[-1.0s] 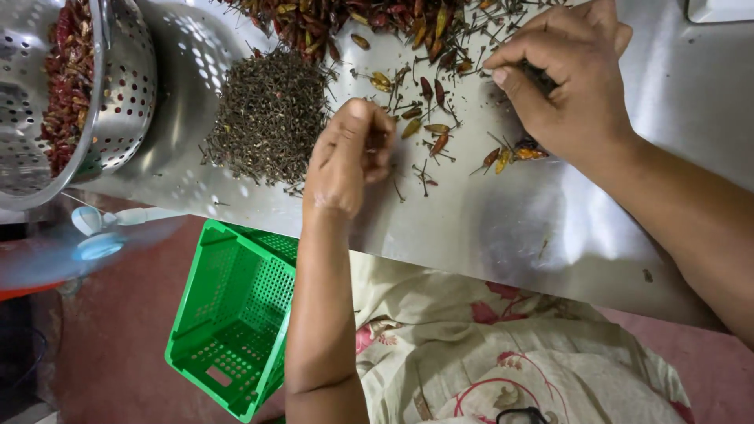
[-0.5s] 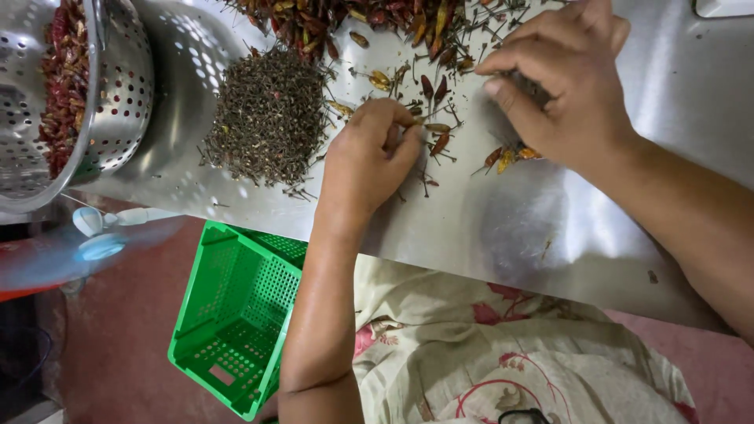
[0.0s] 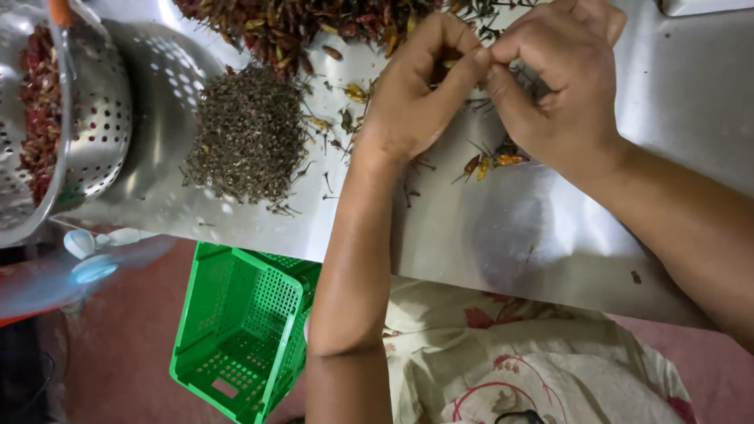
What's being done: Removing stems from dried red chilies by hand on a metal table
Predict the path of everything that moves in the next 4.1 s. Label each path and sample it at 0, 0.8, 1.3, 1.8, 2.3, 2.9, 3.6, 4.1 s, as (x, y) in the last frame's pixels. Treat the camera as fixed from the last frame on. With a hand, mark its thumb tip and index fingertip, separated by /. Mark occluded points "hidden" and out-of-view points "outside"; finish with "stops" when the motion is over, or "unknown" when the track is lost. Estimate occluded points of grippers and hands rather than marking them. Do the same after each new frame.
red-orange dried chili: (419, 152) (419, 152) (416, 148) (461, 90) hidden hidden hidden hidden
brown dried chili: (472, 165) (472, 165) (472, 165) (472, 165) (472, 165) (465, 163) (469, 78) hidden
yellow dried chili: (483, 168) (483, 168) (483, 168) (483, 168) (483, 168) (477, 165) (474, 101) (472, 45)
left hand: (479, 54)/(471, 62) (416, 154)/(410, 122) (416, 158)/(409, 146) (457, 97)/(442, 99) (411, 81)/(411, 79) (455, 169)/(445, 171) (423, 95)/(422, 102) (471, 50)/(467, 42)
right hand: (479, 59)/(497, 77) (459, 83)/(454, 73) (439, 140)/(434, 121) (456, 80)/(465, 85) (484, 54)/(483, 55) (478, 51)/(478, 58) (464, 74)/(477, 81) (484, 38)/(493, 54)

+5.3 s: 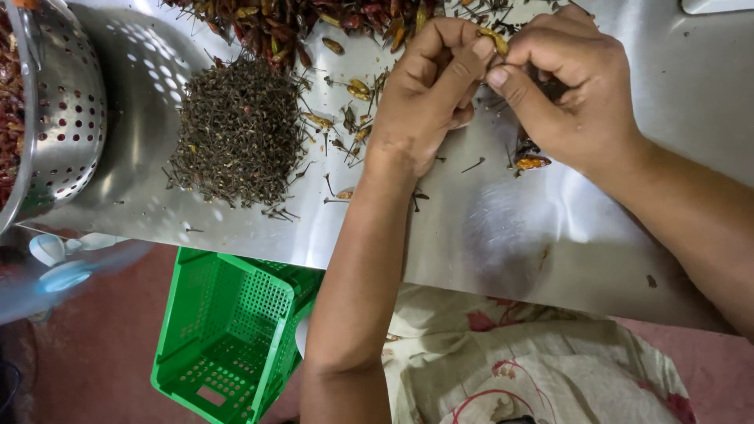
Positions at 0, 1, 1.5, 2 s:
left hand: (482, 45)/(483, 50) (490, 63)/(476, 79) (257, 47)/(277, 35) outside
right hand: (486, 63)/(514, 89) (499, 67)/(527, 100) (506, 55)/(522, 40) (515, 22)/(513, 37)

